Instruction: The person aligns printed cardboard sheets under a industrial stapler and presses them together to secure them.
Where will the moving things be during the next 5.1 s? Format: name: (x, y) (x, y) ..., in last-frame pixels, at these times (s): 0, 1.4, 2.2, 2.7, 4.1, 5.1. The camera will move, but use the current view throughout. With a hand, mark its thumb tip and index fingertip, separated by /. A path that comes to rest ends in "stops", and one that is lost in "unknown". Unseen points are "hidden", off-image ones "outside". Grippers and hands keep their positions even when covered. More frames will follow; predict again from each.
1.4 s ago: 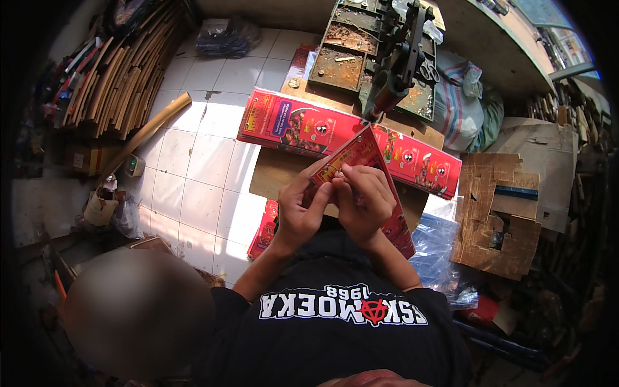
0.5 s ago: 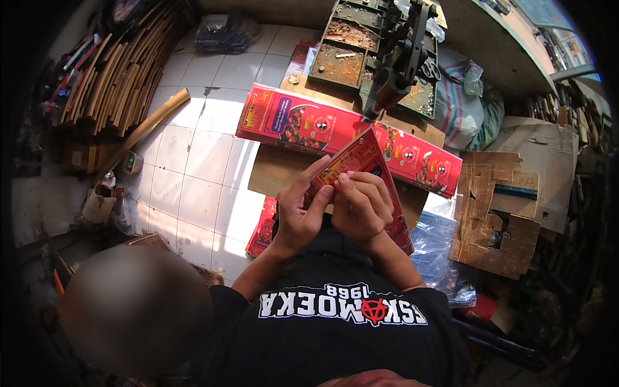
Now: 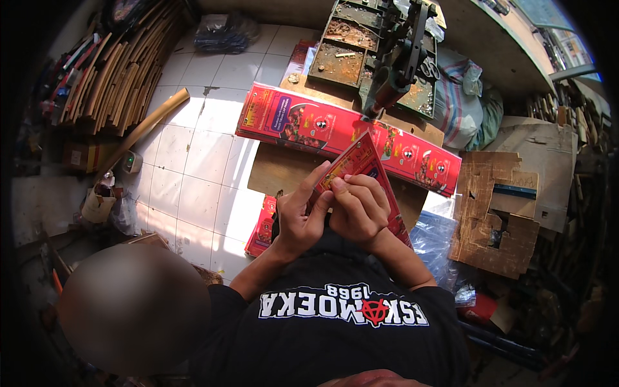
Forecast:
red printed cardboard sheet in plastic sleeve: (372, 189) (369, 185) (356, 186) (355, 191) (357, 183) (364, 202)
small bent metal wire: hidden hidden (351, 172) (368, 170) hidden (371, 182)
left hand: (329, 192)/(325, 163) (325, 190)/(321, 160) (320, 183)/(319, 161) (319, 184)/(319, 175) (329, 199)/(319, 168) (306, 180)/(316, 159)
right hand: (341, 189)/(338, 179) (343, 183)/(342, 175) (348, 176)/(355, 167) (368, 176)/(372, 164) (334, 190)/(337, 184) (378, 185)/(376, 167)

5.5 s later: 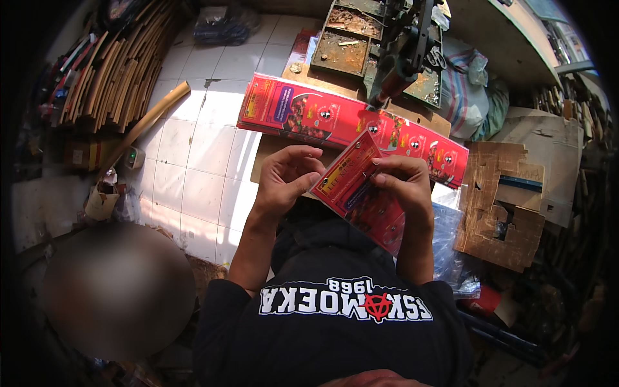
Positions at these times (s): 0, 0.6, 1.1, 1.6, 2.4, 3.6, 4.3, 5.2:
red printed cardboard sheet in plastic sleeve: (368, 196) (360, 205) (380, 192) (358, 218) (323, 268) (340, 240) (348, 230) (354, 232)
small bent metal wire: (368, 177) (362, 189) (391, 173) (363, 216) (334, 241) (361, 210) (362, 198) (356, 195)
left hand: (315, 179)/(317, 152) (303, 184)/(297, 152) (234, 157)/(236, 151) (306, 190)/(324, 177) (318, 204)/(336, 202) (329, 206)/(361, 189) (337, 196)/(364, 178) (338, 202)/(366, 182)
right hand: (376, 180)/(372, 161) (372, 193)/(369, 173) (397, 179)/(402, 157) (372, 226)/(376, 209) (344, 242)/(346, 240) (359, 217)/(370, 202) (358, 213)/(366, 195) (366, 208)/(368, 191)

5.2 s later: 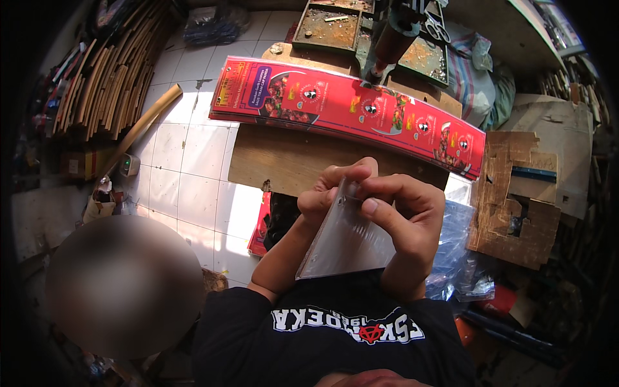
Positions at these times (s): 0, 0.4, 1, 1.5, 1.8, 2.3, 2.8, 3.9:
red printed cardboard sheet in plastic sleeve: (348, 242) (338, 231) (360, 226) (380, 185) (370, 208) (372, 152) (365, 110) (357, 111)
stack of red printed cardboard sheets: (348, 105) (348, 105) (348, 105) (348, 105) (348, 105) (348, 105) hidden (354, 122)
small bent metal wire: (348, 189) (343, 187) (401, 184) (456, 193) hidden hidden hidden (345, 169)
left hand: (325, 200)/(363, 169) (318, 185)/(358, 153) (327, 165)/(349, 167) (318, 168)/(318, 163) (278, 194)/(281, 190) (223, 156)/(227, 150) (213, 97)/(214, 99) (215, 89)/(200, 81)
right hand: (365, 207)/(366, 183) (365, 195)/(356, 185) (398, 195)/(421, 169) (452, 201)/(464, 185) (465, 213)/(473, 204) (493, 207)/(497, 200) (464, 181)/(473, 174) (425, 172)/(430, 163)

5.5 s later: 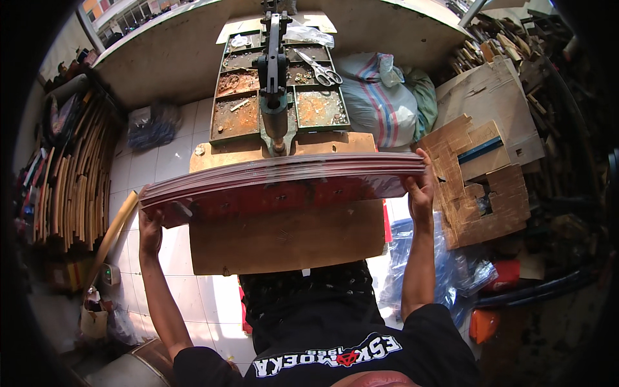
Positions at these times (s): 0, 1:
stack of red printed cardboard sheets: (290, 182) (273, 199)
left hand: (158, 212)/(151, 186) (150, 200)/(153, 191)
right hand: (408, 176)/(417, 150) (423, 165)/(416, 163)

